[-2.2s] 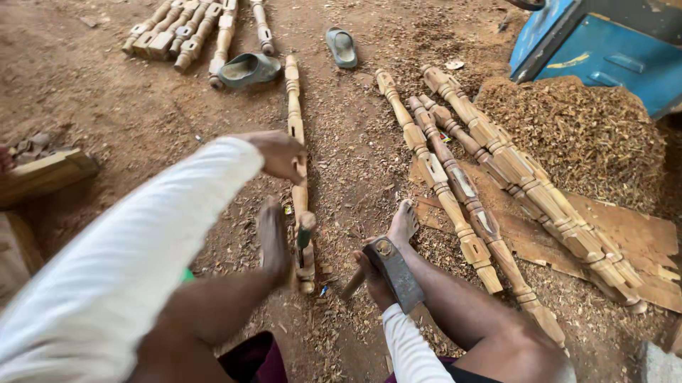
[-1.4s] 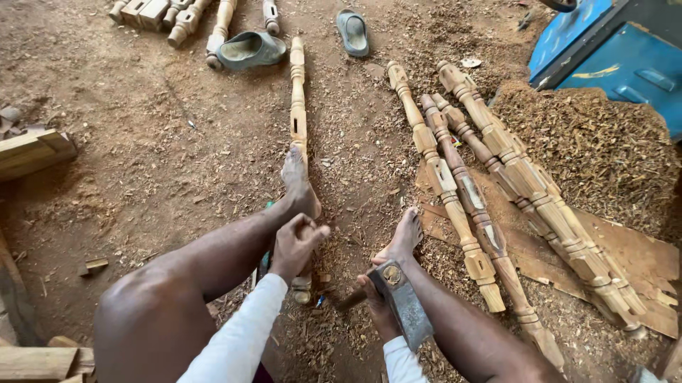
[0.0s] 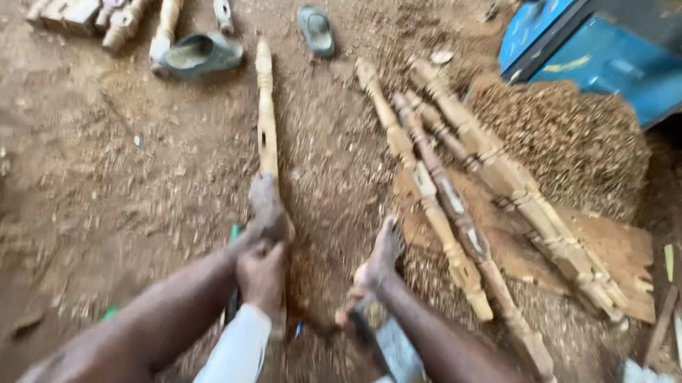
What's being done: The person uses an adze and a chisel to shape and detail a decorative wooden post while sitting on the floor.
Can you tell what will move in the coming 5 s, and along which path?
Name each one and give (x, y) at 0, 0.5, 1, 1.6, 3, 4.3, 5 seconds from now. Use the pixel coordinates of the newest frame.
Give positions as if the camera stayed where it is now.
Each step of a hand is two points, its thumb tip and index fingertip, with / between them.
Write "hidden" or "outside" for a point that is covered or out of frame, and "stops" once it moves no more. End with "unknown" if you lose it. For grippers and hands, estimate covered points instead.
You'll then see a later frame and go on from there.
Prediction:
adze with wooden handle: (382, 334) (382, 317) (372, 306) (370, 322) (381, 299) (369, 314) (331, 241)
chisel with dark teal handle: (263, 261) (272, 280) (269, 210) (280, 184) (273, 248) (258, 240) (259, 245)
left hand: (280, 254)/(282, 263) (289, 246)/(289, 245) (287, 200)/(282, 198) (288, 130)/(290, 137) (316, 255)/(298, 239) (301, 238)/(294, 218) (294, 244)/(293, 230)
right hand: (392, 216)/(392, 234) (396, 205)/(403, 217) (395, 203)/(388, 229) (400, 209)/(390, 238) (359, 209)/(379, 201) (329, 302)/(344, 276) (286, 247)/(301, 219)

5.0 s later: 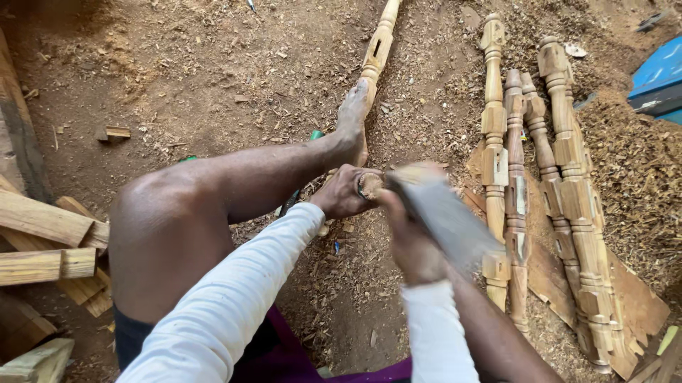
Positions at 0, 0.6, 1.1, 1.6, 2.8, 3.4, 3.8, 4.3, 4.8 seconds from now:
adze with wooden handle: (437, 213) (457, 198) (583, 226) (619, 206) (435, 297) (444, 295) (444, 295) (434, 286) (418, 302)
chisel with dark teal handle: (363, 188) (360, 189) (358, 190) (353, 187) (347, 283) (326, 294) (315, 298) stops
chisel with bright green handle: (190, 160) (190, 160) (190, 160) (190, 160) (190, 160) (190, 160) (190, 160) (276, 234) (326, 237)
left hand: (381, 200)/(379, 186) (376, 203)/(375, 186) (377, 204)/(369, 180) (370, 201)/(365, 176) (361, 315)/(364, 306) (357, 278)/(343, 262) (361, 94)/(354, 101) (366, 95)/(359, 108) (369, 113)/(369, 123)
right hand: (389, 200)/(415, 180) (401, 204)/(411, 183) (461, 193)/(478, 165) (493, 174)/(491, 186) (422, 261)/(420, 253) (425, 268)/(430, 259) (421, 266)/(416, 263) (415, 261)/(423, 247) (426, 242)/(435, 228)

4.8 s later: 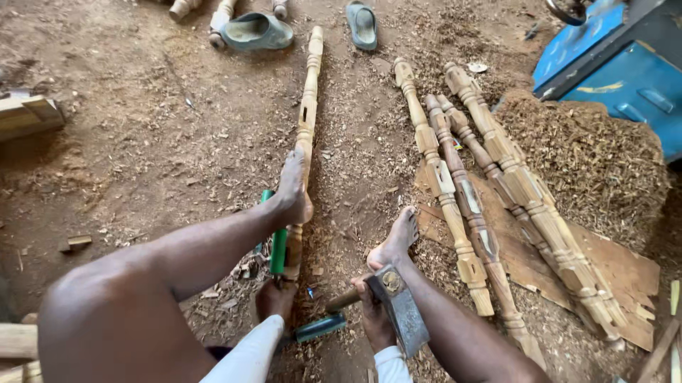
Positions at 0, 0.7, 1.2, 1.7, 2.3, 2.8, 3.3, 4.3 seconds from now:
adze with wooden handle: (391, 300) (396, 296) (403, 295) (403, 294) (397, 296) (384, 292) (343, 231) (523, 254)
chisel with bright green handle: (278, 264) (288, 286) (315, 225) (304, 245) (298, 237) (302, 239) (297, 238) (300, 243)
left hand: (298, 148)/(305, 156) (315, 156)/(314, 163) (335, 235)/(329, 227) (329, 250)/(321, 241) (327, 233)/(320, 237) (331, 240)/(323, 238) (333, 248)/(329, 237) (325, 249)/(316, 245)
right hand: (378, 242)/(387, 228) (372, 245)/(382, 228) (369, 279)/(378, 260) (367, 280)/(376, 261) (360, 281)/(367, 266) (350, 281)/(347, 272) (322, 258)/(338, 252) (399, 238)/(386, 216)

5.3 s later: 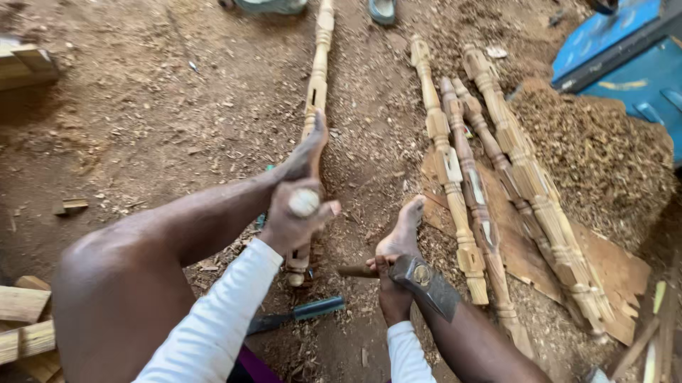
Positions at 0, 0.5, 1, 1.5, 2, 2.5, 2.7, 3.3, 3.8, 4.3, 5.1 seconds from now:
adze with wooden handle: (418, 280) (424, 276) (426, 276) (427, 279) (430, 280) (430, 281) (430, 282) (424, 281) (418, 280) (399, 289) (368, 214)
chisel with bright green handle: (303, 206) (308, 215) (298, 219) (297, 223) (292, 232) (291, 204) (301, 205) (306, 214) (313, 223) (313, 228) (312, 217)
left hand: (339, 212)/(324, 219) (332, 220)/(323, 221) (322, 212)/(313, 213) (310, 226)/(306, 219) (307, 244)/(300, 249) (319, 198)/(309, 197) (322, 205)/(315, 194) (330, 219)/(321, 212) (330, 234)/(326, 223) (328, 243)/(327, 229) (326, 228)/(335, 208)
right hand: (369, 241)/(381, 234) (386, 250)/(386, 253) (388, 250)/(389, 256) (389, 251)/(390, 258) (394, 252)/(395, 256) (392, 252)/(390, 258) (391, 253)/(389, 259) (385, 253)/(388, 256) (377, 254)/(381, 256) (345, 272)/(354, 238) (337, 222)/(342, 214)

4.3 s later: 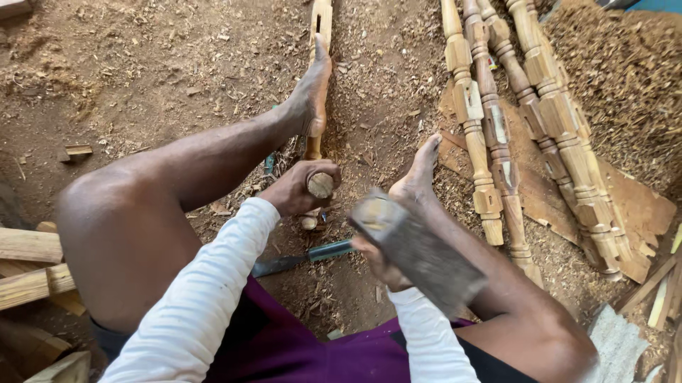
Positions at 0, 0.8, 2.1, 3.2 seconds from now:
adze with wooden handle: (410, 250) (378, 171) (387, 189) (415, 220)
chisel with bright green handle: (319, 187) (318, 176) (315, 212) (317, 107)
left hand: (335, 203)/(334, 189) (332, 187)/(341, 166) (343, 212)/(326, 202) (334, 90)/(326, 99)
right hand: (353, 234)/(363, 197) (344, 181)/(349, 171) (342, 190)/(353, 176) (370, 196)/(377, 195)

